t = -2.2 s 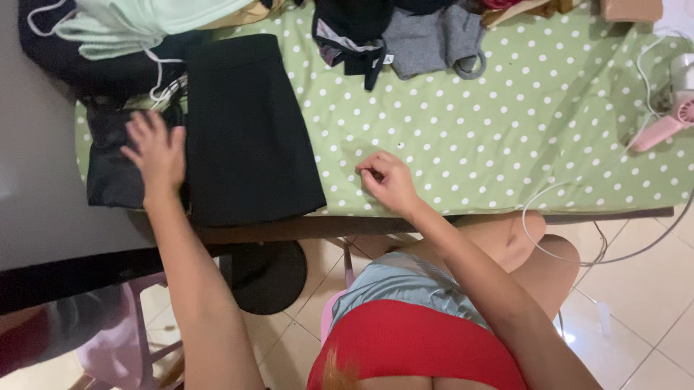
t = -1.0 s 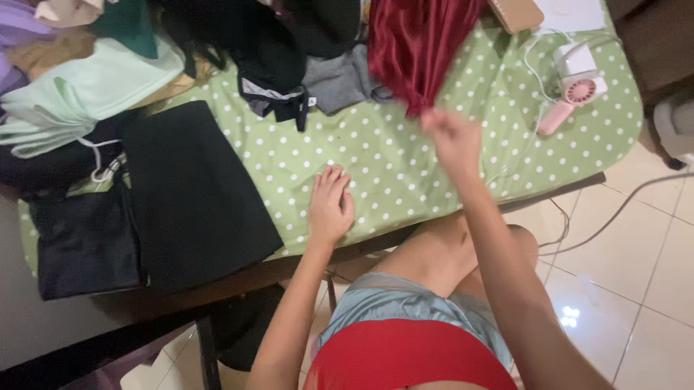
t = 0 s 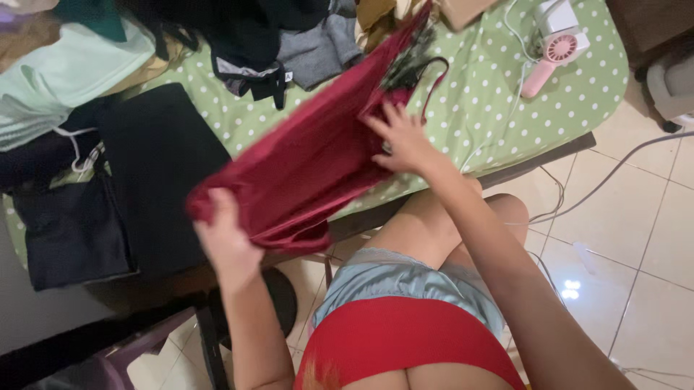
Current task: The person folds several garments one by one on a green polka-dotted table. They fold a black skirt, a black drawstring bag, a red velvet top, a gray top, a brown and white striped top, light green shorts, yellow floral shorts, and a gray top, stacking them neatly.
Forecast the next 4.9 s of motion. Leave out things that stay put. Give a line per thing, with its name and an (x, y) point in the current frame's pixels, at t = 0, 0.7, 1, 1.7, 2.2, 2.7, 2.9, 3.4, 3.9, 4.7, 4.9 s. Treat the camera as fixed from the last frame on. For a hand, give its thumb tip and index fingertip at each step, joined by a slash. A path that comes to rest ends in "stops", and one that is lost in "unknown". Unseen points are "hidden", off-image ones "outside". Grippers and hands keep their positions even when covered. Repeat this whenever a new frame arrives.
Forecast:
red satin camisole with black lace: (309, 163) (223, 252) (243, 220) (295, 154) (285, 153) (309, 169) (309, 169) (293, 177) (344, 120) (353, 119) (356, 132)
tan wallet: (464, 11) (464, 11) (464, 11) (468, 27) (469, 36) outside hidden hidden hidden hidden hidden
left hand: (218, 192)/(227, 185) (105, 258)/(63, 251) (119, 231)/(91, 212) (426, 90)/(428, 75) (383, 50)/(387, 51) (303, 144)/(291, 130) (239, 188)/(220, 179) (247, 209)/(209, 202) (227, 125)/(214, 120) (302, 100)/(299, 90) (268, 138)/(260, 121)
right hand: (373, 153)/(369, 119) (333, 299)/(355, 285) (372, 155)/(370, 148) (458, 62)/(459, 62) (488, 77)/(488, 75) outside outside (348, 210)/(337, 196) (473, 96)/(483, 81) (466, 86)/(464, 95) (494, 73)/(493, 84)

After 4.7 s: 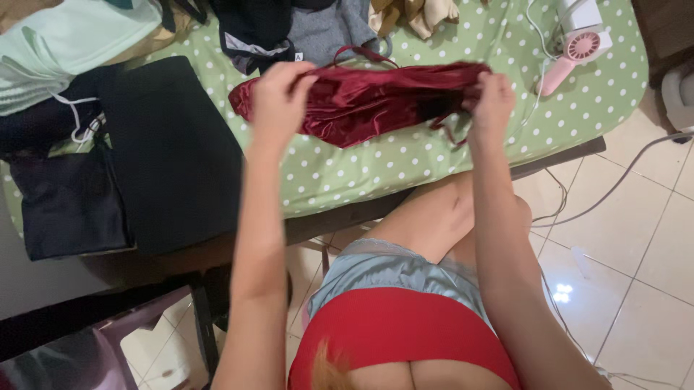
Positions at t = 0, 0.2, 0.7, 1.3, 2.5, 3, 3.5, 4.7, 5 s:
red satin camisole with black lace: (367, 101) (370, 114) (355, 130) (350, 136) outside outside outside (356, 98) (355, 96)
left hand: (315, 78)/(312, 68) (279, 117)/(271, 98) (279, 141)/(271, 137) (275, 124)/(268, 131) outside unknown
right hand: (485, 73)/(481, 83) (516, 59)/(514, 71) (458, 96)/(462, 91) (441, 90)/(443, 104) unknown

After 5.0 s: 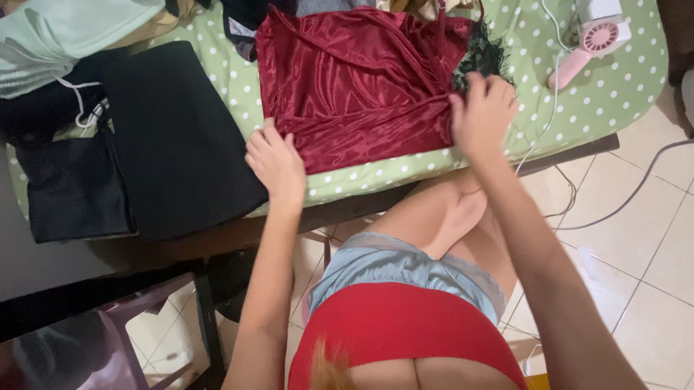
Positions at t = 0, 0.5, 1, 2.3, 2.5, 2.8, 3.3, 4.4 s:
red satin camisole with black lace: (363, 89) (367, 96) (370, 103) (368, 95) (374, 108) (374, 112) (377, 114) (414, 99)
left hand: (292, 138)/(278, 126) (336, 142)/(312, 113) (310, 62)/(296, 31) (269, 21)/(261, 14) (274, 87)/(274, 82) (301, 137)/(297, 125) (318, 106)/(288, 83) (363, 101)/(361, 82)
right hand: (449, 100)/(462, 86) (407, 132)/(416, 98) (440, 47)/(441, 35) (460, 24)/(459, 10) (477, 68)/(474, 59) (457, 120)/(451, 101) (424, 79)/(432, 56) (430, 79)/(433, 57)

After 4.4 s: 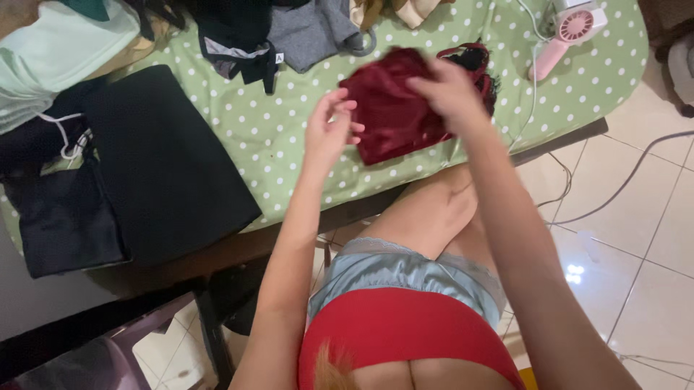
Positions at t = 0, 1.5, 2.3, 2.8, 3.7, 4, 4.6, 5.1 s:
red satin camisole with black lace: (396, 106) (433, 92) (319, 118) (161, 183) (109, 232) (100, 235) (59, 232) (59, 232)
gray tank top: (314, 35) (314, 35) (314, 35) (314, 35) (314, 35) (314, 35) (313, 32) (396, 115)
left hand: (345, 114)/(342, 95) (388, 77)/(381, 81) (306, 197)/(279, 172) (120, 250)/(128, 232) (86, 283)/(83, 290) (103, 280)/(72, 304) (225, 192)/(216, 179) (360, 157)/(335, 129)
right hand: (410, 86)/(411, 64) (445, 108)/(439, 97) (335, 99)/(303, 100) (179, 116)/(136, 130) (121, 197)/(123, 165) (196, 149)/(179, 137) (361, 28)/(358, 20) (421, 58)/(418, 55)

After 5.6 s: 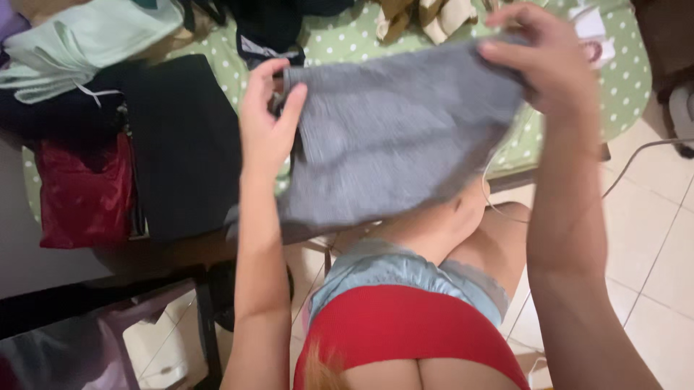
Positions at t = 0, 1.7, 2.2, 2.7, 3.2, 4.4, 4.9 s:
gray tank top: (390, 141) (374, 59) (373, 112) (372, 108) (368, 108) (374, 137) (374, 135)
left hand: (299, 92)/(280, 65) (247, 85)/(257, 87) (304, 170)/(301, 164) (315, 132)/(303, 119) (348, 146)/(328, 114) (355, 129)/(355, 108) (319, 113)/(303, 90)

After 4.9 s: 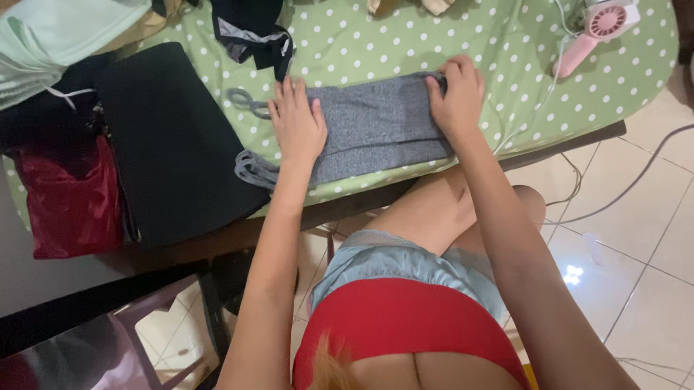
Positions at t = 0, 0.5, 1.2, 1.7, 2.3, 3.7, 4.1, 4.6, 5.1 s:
gray tank top: (374, 126) (374, 126) (379, 124) (457, 93) (366, 122) (292, 128) (291, 135) stops
brown and cream striped top: (412, 7) (412, 7) (412, 7) (412, 7) (412, 7) (412, 7) (412, 7) (412, 7) (398, 20)
left hand: (316, 103)/(298, 78) (318, 103)/(302, 80) (382, 149)/(335, 103) (431, 145)/(415, 102) (303, 106)/(334, 100) (257, 106)/(252, 89) (256, 110)/(231, 88) (345, 141)/(323, 108) (343, 140)/(327, 112)
right hand: (429, 80)/(440, 67) (441, 72)/(447, 58) (434, 112)/(467, 93) (516, 65)/(543, 33) (358, 115)/(365, 80) (301, 188)/(282, 168) (313, 200)/(288, 179) (430, 39)/(444, 9) (439, 69)/(443, 55)

